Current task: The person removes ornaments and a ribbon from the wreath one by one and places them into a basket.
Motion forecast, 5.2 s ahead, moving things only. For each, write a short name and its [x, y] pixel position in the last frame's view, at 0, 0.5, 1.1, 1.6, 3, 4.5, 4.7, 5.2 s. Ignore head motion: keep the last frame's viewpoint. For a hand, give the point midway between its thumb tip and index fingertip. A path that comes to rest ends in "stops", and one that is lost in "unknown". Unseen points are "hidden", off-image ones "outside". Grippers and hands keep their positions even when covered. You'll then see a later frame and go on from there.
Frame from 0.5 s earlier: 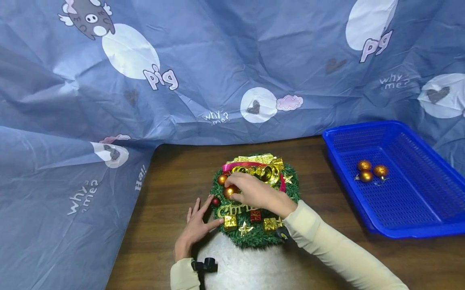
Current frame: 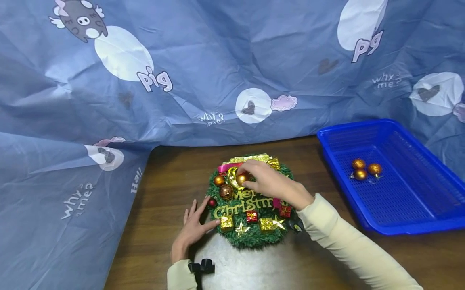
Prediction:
orange ball ornament: [242, 179] [264, 164] [312, 147] [351, 143] [346, 165] [341, 165] stops
right hand: [237, 178] [259, 163] [306, 146] [342, 142] [336, 163] [337, 154] [332, 148] [300, 141]

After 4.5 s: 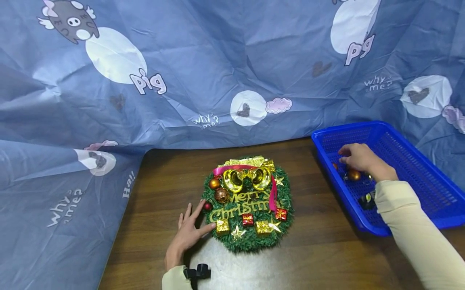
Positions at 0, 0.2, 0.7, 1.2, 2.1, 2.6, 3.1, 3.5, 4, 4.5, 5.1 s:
right hand: [331, 156] [327, 150] [294, 143] [273, 150] [224, 181] [208, 198] [202, 206] [200, 207] [199, 205] [201, 205] [200, 201]

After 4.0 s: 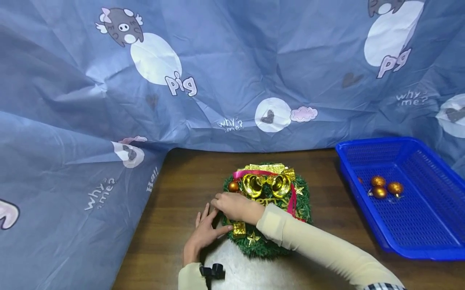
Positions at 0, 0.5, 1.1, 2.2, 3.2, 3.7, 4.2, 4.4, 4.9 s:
small dark red ball ornament: hidden hidden hidden [248, 184] [287, 171] [313, 164] [336, 162] [342, 162] [365, 160]
right hand: [218, 205] [219, 205] [219, 201] [243, 184] [279, 170] [305, 163] [327, 162] [334, 161] [355, 159]

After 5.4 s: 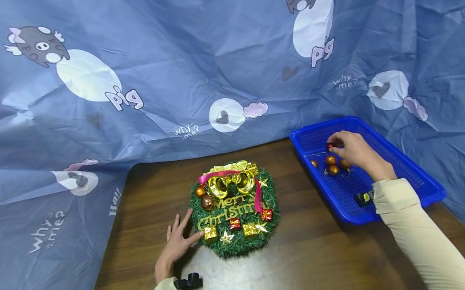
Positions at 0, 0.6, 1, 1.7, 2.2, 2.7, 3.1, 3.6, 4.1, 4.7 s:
small dark red ball ornament: [331, 147] [334, 154] [326, 160] [323, 161] [323, 160] [320, 168] stops
right hand: [322, 146] [325, 155] [317, 161] [315, 165] [314, 163] [318, 156] [307, 150] [278, 151] [250, 160] [220, 178]

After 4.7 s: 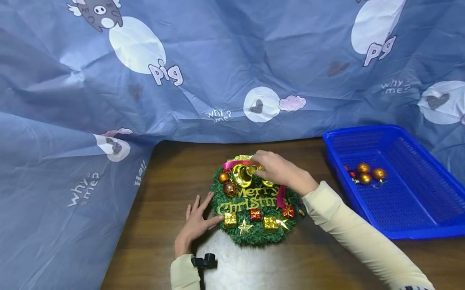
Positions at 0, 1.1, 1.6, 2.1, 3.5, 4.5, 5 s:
shiny bronze ball ornament: [230, 189] [228, 189] [228, 189] [228, 189] [233, 180] [247, 170] [253, 168]
right hand: [248, 168] [226, 188] [224, 188] [223, 188] [228, 179] [242, 169] [248, 167]

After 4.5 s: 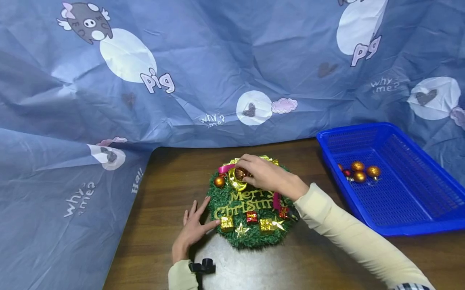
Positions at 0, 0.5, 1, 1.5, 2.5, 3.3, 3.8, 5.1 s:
shiny bronze ball ornament: [241, 173] [247, 170] [258, 165] [295, 152] [338, 144] [355, 147] [365, 151] [377, 171]
right hand: [236, 172] [242, 170] [253, 165] [288, 152] [332, 144] [349, 146] [357, 150] [367, 167]

